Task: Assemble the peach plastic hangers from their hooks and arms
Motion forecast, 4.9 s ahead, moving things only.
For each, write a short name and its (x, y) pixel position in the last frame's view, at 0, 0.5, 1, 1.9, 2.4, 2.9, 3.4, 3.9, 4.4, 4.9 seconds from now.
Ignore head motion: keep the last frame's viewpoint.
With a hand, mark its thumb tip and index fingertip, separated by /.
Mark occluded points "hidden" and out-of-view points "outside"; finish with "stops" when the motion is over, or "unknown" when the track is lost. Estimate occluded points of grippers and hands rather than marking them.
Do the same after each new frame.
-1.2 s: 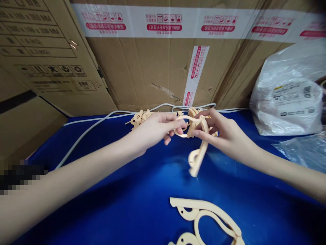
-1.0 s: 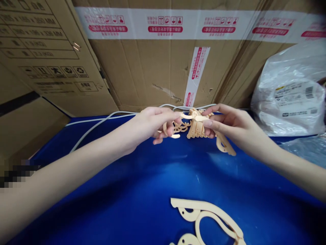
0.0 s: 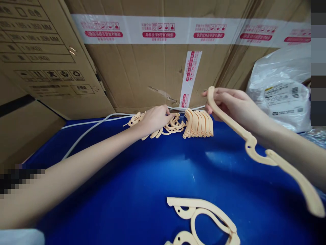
peach plastic hanger arm: (230, 122) (191, 123) (212, 111) (208, 121) (208, 122) hidden hidden hidden hidden hidden
peach hanger end piece: (294, 175) (169, 154) (157, 110) hidden hidden hidden hidden hidden hidden hidden
peach hanger end piece: (184, 212) (184, 212) (184, 212) (184, 212) (184, 212) (177, 167) (166, 162) (133, 120) hidden hidden
peach plastic hanger arm: (202, 203) (202, 203) (202, 203) (202, 203) (202, 203) (197, 171) (198, 147) (227, 135) (203, 103) (205, 128)
peach plastic hanger arm: hidden hidden hidden hidden (210, 223) (205, 220) (227, 206) (248, 194) (155, 130) (167, 135)
peach plastic hanger hook: (200, 213) (200, 213) (200, 213) (200, 213) (200, 213) (187, 193) (209, 184) (282, 132) (177, 124) (184, 127)
peach hanger end piece: (183, 237) (183, 237) (183, 237) (183, 237) (183, 237) (182, 226) (211, 221) (260, 213) (156, 144) (166, 147)
left hand: (177, 113)/(171, 118) (177, 130)/(182, 137) (158, 109)/(160, 120) (182, 201)/(182, 195) (180, 167)/(174, 166) (177, 164)/(173, 163) (173, 134)/(168, 147) (139, 112)/(137, 116) (179, 128)/(177, 131) (182, 144)/(190, 133)
right hand: (211, 97)/(205, 99) (195, 125)/(193, 125) (199, 98)/(199, 107) (204, 125)/(197, 126) (185, 183)/(184, 170) (183, 170)/(185, 170) (186, 138)/(189, 144) (202, 113)/(195, 123) (210, 109)/(217, 105) (198, 123)/(194, 124)

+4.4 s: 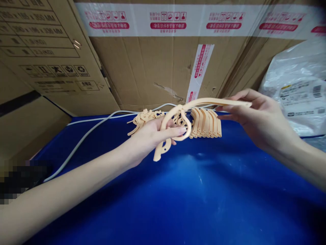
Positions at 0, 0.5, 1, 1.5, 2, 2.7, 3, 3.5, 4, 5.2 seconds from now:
peach plastic hanger arm: (216, 101) (215, 129) (215, 113) (218, 121) hidden hidden hidden hidden hidden hidden
peach plastic hanger arm: (163, 129) (174, 135) (170, 139) (178, 134) (210, 128) (231, 122) (232, 104) (206, 124) (227, 101) (220, 123)
peach plastic hanger hook: (186, 124) (192, 127) (181, 126) (173, 120) (182, 129) (179, 115) (180, 122) stops
peach hanger end piece: (166, 146) (175, 149) (174, 146) (174, 142) (213, 146) (283, 177) (200, 154) (183, 130) (152, 110) hidden
left hand: (190, 129)/(186, 132) (191, 146)/(199, 134) (192, 121)/(183, 133) (194, 113)/(180, 126) (191, 110)/(192, 121) (184, 108)/(181, 118) (192, 105)/(189, 123) (190, 125)/(194, 132) (155, 106)/(158, 114) (202, 140)/(204, 120)
right hand: (223, 108)/(231, 104) (209, 123)/(203, 124) (210, 108)/(211, 108) (207, 110)/(205, 107) (201, 120)/(203, 130) (217, 100)/(210, 108) (240, 93)/(242, 88) (202, 126)/(199, 127) (221, 101)/(220, 102) (216, 136)/(211, 119)

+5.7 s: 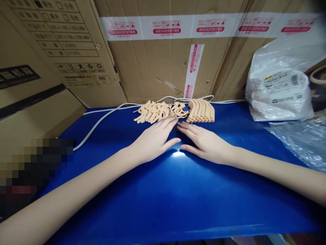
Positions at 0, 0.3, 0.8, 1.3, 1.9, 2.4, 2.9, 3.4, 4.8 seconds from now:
left hand: (181, 139)/(178, 119) (175, 149)/(170, 128) (175, 152)/(170, 131) (174, 149)/(171, 131) stops

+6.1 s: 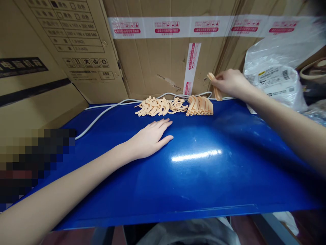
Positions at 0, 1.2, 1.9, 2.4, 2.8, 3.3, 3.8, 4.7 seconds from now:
peach plastic hanger arm: (216, 86) (181, 139) (185, 146) (184, 145) (183, 146) stops
peach plastic hanger arm: (214, 88) (181, 143) (187, 150) stops
peach plastic hanger hook: (178, 105) (178, 105) (178, 105) (178, 105) (175, 105) (175, 104) (172, 105) (186, 93)
left hand: (174, 136)/(172, 122) (172, 144)/(172, 140) (176, 154)/(179, 148) (177, 153)/(179, 148) (176, 154)/(179, 148) (176, 154)/(179, 148) stops
right hand: (210, 83)/(213, 88) (188, 149)/(189, 144) (191, 144)/(189, 139) (177, 106)/(179, 104) (175, 108)/(177, 107) (177, 103)/(176, 104) (173, 105)/(176, 106) (192, 92)/(193, 95)

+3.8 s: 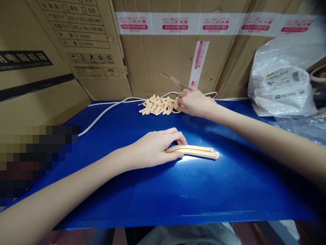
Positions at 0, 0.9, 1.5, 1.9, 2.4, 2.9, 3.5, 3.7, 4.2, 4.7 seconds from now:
peach plastic hanger arm: (193, 152) (193, 152) (193, 152) (193, 152) (193, 152) (193, 153) (201, 155) (205, 161) (191, 129) (165, 125)
peach plastic hanger hook: (178, 104) (196, 91) (201, 132) (201, 135) (191, 122) (204, 117) (203, 121) (203, 122) (197, 117) (201, 118)
left hand: (183, 155)/(184, 148) (184, 156)/(182, 148) (181, 133)/(185, 130) (184, 141)/(186, 140) (184, 133)/(178, 134) (184, 160)/(174, 152) (189, 159)/(181, 156) (186, 157)/(181, 156) (178, 114)/(176, 119) (174, 121)/(173, 131)
right hand: (178, 104)/(180, 106) (199, 92)/(200, 94) (200, 132)/(206, 131) (198, 130)/(201, 129) (197, 138)/(183, 122) (201, 122)/(199, 120) (196, 130)/(193, 129) (197, 131)/(193, 129) (191, 128)/(187, 126) (192, 126)/(190, 124)

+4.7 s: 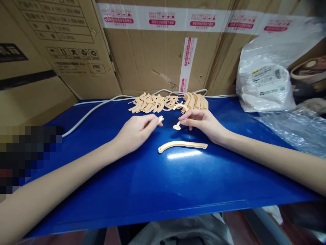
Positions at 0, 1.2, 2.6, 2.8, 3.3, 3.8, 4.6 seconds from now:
peach plastic hanger arm: (152, 122) (151, 129) (153, 122) stops
left hand: (162, 119)/(162, 129) (164, 132)/(166, 132) (165, 130)/(170, 125) (165, 130)/(170, 124) (165, 130)/(170, 125) stops

